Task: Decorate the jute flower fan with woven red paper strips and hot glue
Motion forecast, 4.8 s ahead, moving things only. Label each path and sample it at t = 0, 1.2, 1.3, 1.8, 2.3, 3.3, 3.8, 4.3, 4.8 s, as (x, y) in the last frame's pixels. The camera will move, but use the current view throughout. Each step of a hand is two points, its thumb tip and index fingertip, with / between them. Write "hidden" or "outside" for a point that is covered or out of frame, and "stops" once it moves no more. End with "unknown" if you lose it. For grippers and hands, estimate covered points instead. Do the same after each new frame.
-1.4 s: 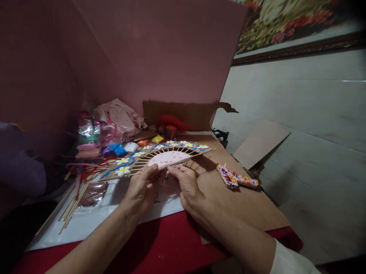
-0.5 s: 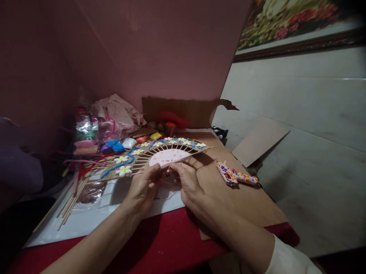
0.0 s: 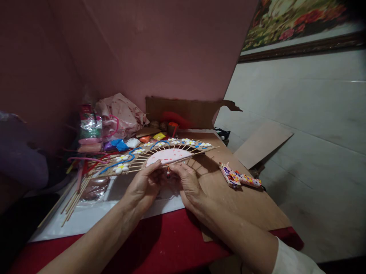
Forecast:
left hand: (161, 163)/(163, 159) (159, 163)/(160, 159) (159, 163)/(161, 158) (158, 164)/(159, 158) (154, 164)/(154, 158) stops
right hand: (171, 166)/(172, 169) (166, 167)/(167, 165) (166, 167)/(167, 165) (166, 167)/(165, 166) (165, 167)/(164, 166) (167, 167)/(166, 165) (167, 167)/(165, 165) (166, 167)/(166, 165) (194, 173)/(196, 176)

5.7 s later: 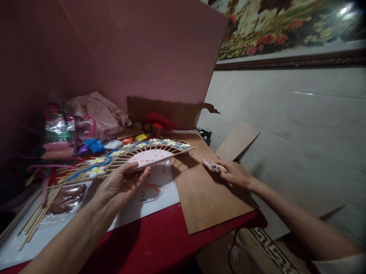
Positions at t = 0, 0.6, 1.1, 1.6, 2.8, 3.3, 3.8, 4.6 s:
floral hot glue gun: (216, 167) (206, 173) (190, 176) (215, 202) (169, 176) (169, 176) (169, 176) (175, 175)
right hand: (220, 171)/(211, 164) (205, 177)/(199, 172) (192, 182)/(189, 178) (213, 211)/(206, 207) (168, 182)/(159, 173) (168, 181)/(157, 171) (168, 181)/(158, 174) (174, 181)/(163, 175)

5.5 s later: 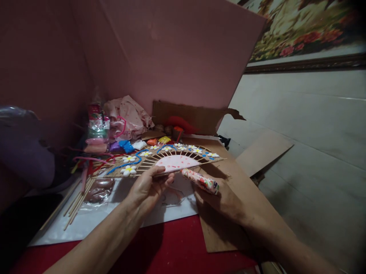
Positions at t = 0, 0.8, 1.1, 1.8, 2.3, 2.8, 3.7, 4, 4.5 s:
floral hot glue gun: (202, 181) (198, 181) (208, 179) (227, 184) (233, 188) stops
right hand: (198, 189)/(189, 177) (195, 188)/(186, 178) (204, 187)/(194, 177) (232, 190)/(224, 174) (178, 188)/(175, 179) (174, 177)/(173, 176) (178, 171)/(176, 172) (179, 169)/(176, 172) (185, 176)/(186, 177)

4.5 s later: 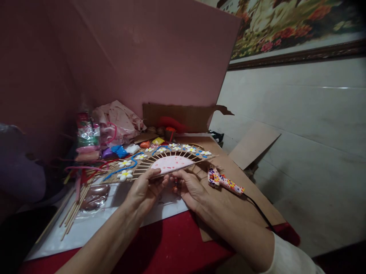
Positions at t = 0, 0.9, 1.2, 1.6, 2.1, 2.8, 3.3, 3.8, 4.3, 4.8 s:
right hand: (176, 174)/(178, 175) (176, 169)/(172, 167) (172, 173)/(172, 172) (173, 174)/(173, 173) (173, 174)/(173, 171) (173, 172)/(175, 175) (175, 171)/(175, 175) (172, 173)/(175, 175) (178, 169)/(178, 173) (180, 168)/(180, 170)

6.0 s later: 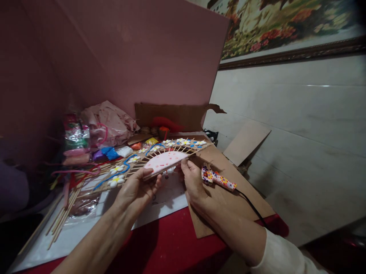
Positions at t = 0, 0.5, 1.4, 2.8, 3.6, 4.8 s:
jute flower fan: (161, 156) (168, 159) (168, 159) (167, 158) (167, 159) (170, 156)
left hand: (153, 172)/(154, 165) (157, 172)/(161, 167) (171, 172)/(169, 167) (169, 170)/(167, 168) (170, 171)/(169, 172) (160, 164)/(167, 175)

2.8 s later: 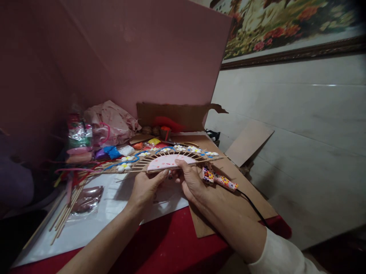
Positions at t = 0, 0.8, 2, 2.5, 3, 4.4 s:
left hand: (170, 169)/(168, 167) (171, 170)/(170, 171) (161, 162)/(168, 174) (158, 163)/(165, 168) (149, 163)/(152, 167) (149, 164)/(152, 170)
right hand: (176, 159)/(177, 161) (176, 158)/(177, 162) (182, 155)/(182, 160) (180, 157)/(180, 162) (174, 176)/(171, 172) (169, 188)/(160, 180)

